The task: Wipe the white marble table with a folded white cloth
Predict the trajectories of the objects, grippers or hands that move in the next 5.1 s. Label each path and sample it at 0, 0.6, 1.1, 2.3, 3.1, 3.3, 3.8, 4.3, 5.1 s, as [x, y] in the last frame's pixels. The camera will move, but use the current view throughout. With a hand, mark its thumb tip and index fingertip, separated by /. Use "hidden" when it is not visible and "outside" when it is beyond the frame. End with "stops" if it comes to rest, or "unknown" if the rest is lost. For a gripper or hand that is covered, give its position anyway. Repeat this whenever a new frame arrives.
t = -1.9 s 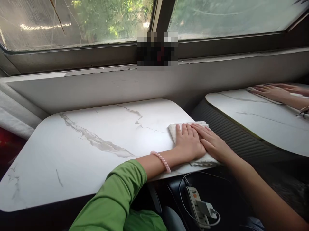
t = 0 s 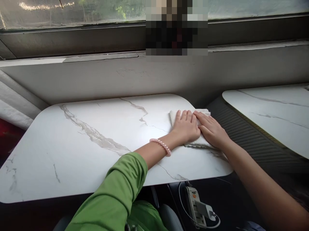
folded white cloth: [193, 128] [198, 151] [169, 124] [165, 132] [157, 146] [145, 128] [131, 107] [132, 114] [139, 160]
left hand: [198, 125]/[194, 113] [206, 151]/[202, 134] [173, 121]/[173, 111] [169, 130]/[166, 118] [162, 147]/[161, 130] [146, 126]/[147, 115] [129, 102]/[131, 97] [132, 112]/[133, 104] [144, 162]/[144, 142]
right hand: [199, 124]/[192, 114] [207, 149]/[199, 131] [175, 120]/[169, 110] [172, 129]/[165, 116] [164, 142]/[159, 128] [149, 124]/[147, 114] [133, 102]/[131, 96] [135, 111]/[133, 103] [145, 158]/[140, 138]

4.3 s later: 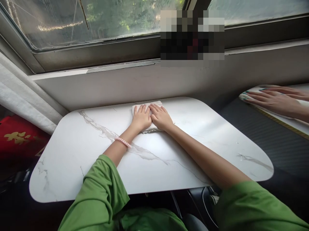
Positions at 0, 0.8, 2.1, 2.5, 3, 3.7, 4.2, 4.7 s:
folded white cloth: [149, 117] [166, 163] [129, 115] [135, 141] [135, 171] [112, 119] [111, 118] [106, 144]
left hand: [149, 115]/[149, 108] [171, 165]/[167, 145] [128, 113]/[129, 106] [135, 139]/[136, 127] [133, 169]/[133, 150] [107, 114]/[110, 110] [107, 112]/[109, 107] [104, 137]/[105, 128]
right hand: [152, 114]/[149, 107] [171, 161]/[166, 141] [131, 112]/[129, 105] [139, 139]/[134, 126] [141, 173]/[132, 152] [110, 115]/[110, 110] [109, 113]/[108, 107] [106, 140]/[104, 129]

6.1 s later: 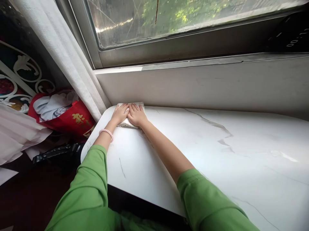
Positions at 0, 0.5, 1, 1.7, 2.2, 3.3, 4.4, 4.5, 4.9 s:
folded white cloth: [130, 115] [128, 135] [118, 167] [120, 115] [116, 123] [102, 151] [123, 114] [123, 115] [123, 131]
left hand: [128, 110]/[130, 106] [125, 129]/[128, 121] [116, 160]/[120, 145] [117, 110]/[119, 105] [114, 118]/[116, 111] [100, 144]/[103, 133] [120, 108]/[123, 104] [120, 109]/[123, 105] [120, 123]/[123, 116]
right hand: [128, 113]/[130, 105] [124, 134]/[128, 122] [116, 173]/[115, 149] [118, 112]/[118, 105] [115, 120]/[115, 112] [99, 150]/[100, 137] [121, 111]/[121, 106] [121, 112]/[121, 107] [122, 126]/[122, 118]

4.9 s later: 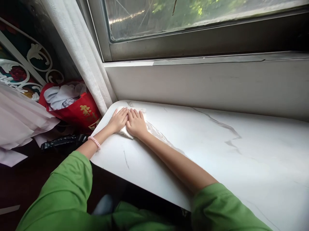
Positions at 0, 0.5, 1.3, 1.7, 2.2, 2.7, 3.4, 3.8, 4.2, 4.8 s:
folded white cloth: [128, 124] [133, 160] [149, 113] [150, 110] [158, 130] [176, 173] [171, 117] [171, 114] [187, 152] [206, 170]
left hand: [126, 116]/[129, 110] [129, 152]/[132, 137] [147, 107]/[150, 102] [149, 104]/[151, 100] [157, 122]/[157, 113] [174, 170]/[175, 149] [169, 112]/[170, 103] [171, 110]/[171, 101] [191, 148]/[184, 129] [213, 167]/[210, 145]
right hand: [128, 120]/[128, 111] [129, 159]/[128, 141] [149, 110]/[148, 103] [150, 107]/[148, 101] [159, 126]/[156, 115] [178, 174]/[167, 152] [173, 112]/[169, 104] [175, 111]/[170, 103] [191, 148]/[181, 132] [211, 169]/[209, 146]

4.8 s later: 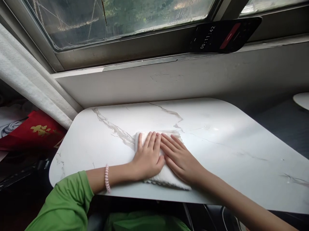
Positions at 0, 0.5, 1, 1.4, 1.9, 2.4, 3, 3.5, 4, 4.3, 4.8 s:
folded white cloth: [160, 159] [153, 115] [155, 115] [177, 154] [197, 169] [174, 111] [195, 134] [248, 178] [216, 132] [198, 115] [195, 112]
left hand: [164, 155]/[160, 136] [152, 112]/[153, 103] [155, 112]/[155, 103] [185, 155]/[180, 134] [211, 170]/[199, 143] [177, 108]/[174, 101] [204, 132]/[193, 117] [276, 188]/[248, 155] [226, 129]/[216, 114] [208, 111]/[197, 100] [206, 109]/[196, 99]
right hand: [164, 157]/[157, 139] [154, 113]/[149, 106] [156, 113]/[152, 106] [185, 154]/[176, 137] [206, 164]/[198, 142] [178, 104]/[174, 102] [199, 126]/[190, 117] [255, 172]/[243, 149] [218, 123]/[208, 114] [201, 106]/[190, 100] [201, 106]/[191, 99]

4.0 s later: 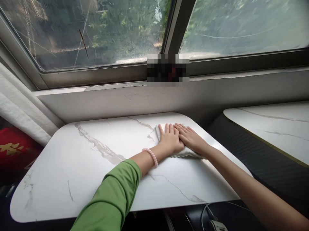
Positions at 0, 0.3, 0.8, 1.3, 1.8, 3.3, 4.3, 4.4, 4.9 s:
folded white cloth: [178, 141] [165, 128] [163, 125] [204, 161] [215, 166] [197, 144] [172, 135] [165, 128] [160, 125]
left hand: [182, 138]/[176, 127] [171, 124]/[163, 116] [169, 123]/[162, 115] [220, 162]/[203, 144] [231, 168]/[215, 147] [207, 145]/[198, 131] [176, 135]/[174, 125] [168, 127]/[166, 119] [163, 125]/[160, 116]
right hand: [178, 134]/[172, 127] [166, 120]/[160, 116] [167, 120]/[160, 115] [213, 156]/[198, 143] [222, 159]/[208, 145] [202, 139]/[192, 130] [175, 130]/[170, 123] [167, 123]/[163, 118] [162, 122]/[158, 116]

